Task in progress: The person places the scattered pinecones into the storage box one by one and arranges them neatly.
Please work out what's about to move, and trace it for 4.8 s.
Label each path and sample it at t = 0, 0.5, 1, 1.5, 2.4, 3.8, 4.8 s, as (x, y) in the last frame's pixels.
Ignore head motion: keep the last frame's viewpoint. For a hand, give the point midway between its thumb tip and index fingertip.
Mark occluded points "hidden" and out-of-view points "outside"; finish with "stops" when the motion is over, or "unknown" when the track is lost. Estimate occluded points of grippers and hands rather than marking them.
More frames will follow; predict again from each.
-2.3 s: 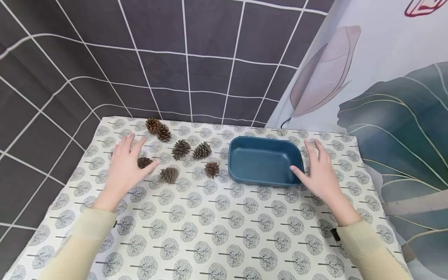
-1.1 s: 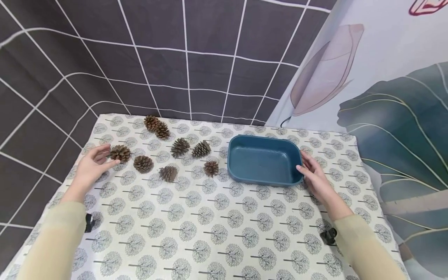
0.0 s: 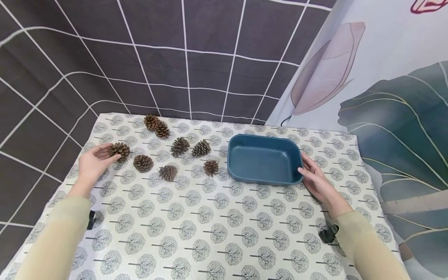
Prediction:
brown pinecone: (120, 151) (135, 143) (175, 138) (212, 143) (243, 162) (241, 169) (241, 169)
left hand: (117, 149) (132, 140) (173, 136) (213, 140) (248, 160) (236, 157) (163, 154)

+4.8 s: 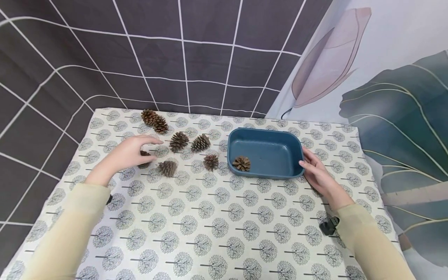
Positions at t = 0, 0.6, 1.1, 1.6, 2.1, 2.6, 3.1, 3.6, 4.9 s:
brown pinecone: (143, 159) (143, 159) (141, 159) (151, 151) (179, 140) (210, 137) (241, 142) (258, 153) (257, 163)
left hand: (161, 150) (145, 156) (143, 156) (153, 149) (181, 138) (214, 135) (246, 141) (265, 153) (265, 165)

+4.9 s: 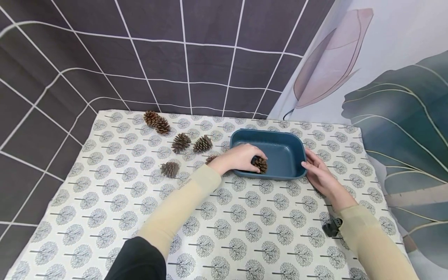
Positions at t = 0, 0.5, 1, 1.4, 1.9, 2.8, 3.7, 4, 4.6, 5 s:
small reddish-brown pinecone: (210, 160) (210, 160) (210, 160) (210, 160) (210, 160) (210, 160) (214, 162) (212, 157) (221, 146) (244, 145)
left hand: (267, 166) (267, 168) (263, 163) (249, 155) (230, 154) (219, 164) (220, 164) (217, 158) (224, 145) (249, 144)

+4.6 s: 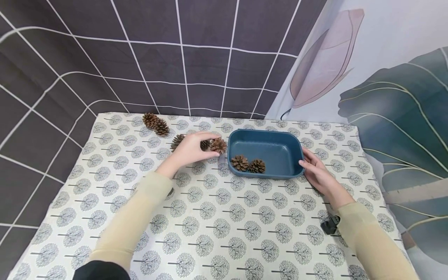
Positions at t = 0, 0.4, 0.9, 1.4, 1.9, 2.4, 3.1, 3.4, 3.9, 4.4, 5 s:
small reddish-brown pinecone: (218, 145) (240, 144) (266, 150) (277, 160) (274, 164) (271, 166) stops
left hand: (222, 145) (246, 143) (274, 150) (285, 161) (283, 165) (278, 169) (277, 165) (271, 158) (239, 148) (208, 148) (176, 158)

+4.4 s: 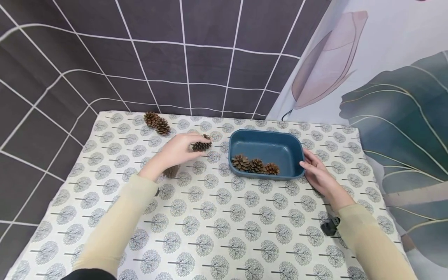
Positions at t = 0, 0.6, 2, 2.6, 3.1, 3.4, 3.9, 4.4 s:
brown pinecone: (171, 171) (171, 171) (170, 169) (191, 157) (223, 147) (241, 144) (269, 147) (283, 152)
left hand: (210, 148) (177, 157) (173, 169) (195, 157) (226, 146) (246, 144) (276, 147) (291, 152)

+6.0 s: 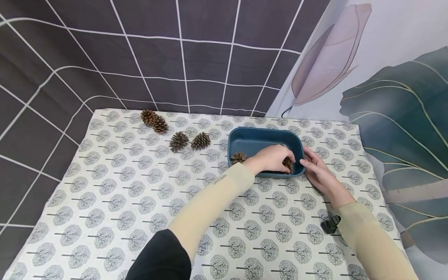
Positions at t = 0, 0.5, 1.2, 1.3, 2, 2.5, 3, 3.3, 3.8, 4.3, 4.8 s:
dark brown pinecone: (201, 141) (201, 141) (201, 141) (201, 141) (201, 141) (201, 141) (202, 140) (202, 139) (202, 138) (202, 137) (213, 132)
left hand: (296, 168) (295, 161) (264, 143) (257, 141) (213, 136) (200, 139) (202, 140) (202, 139) (202, 137) (204, 136) (213, 131)

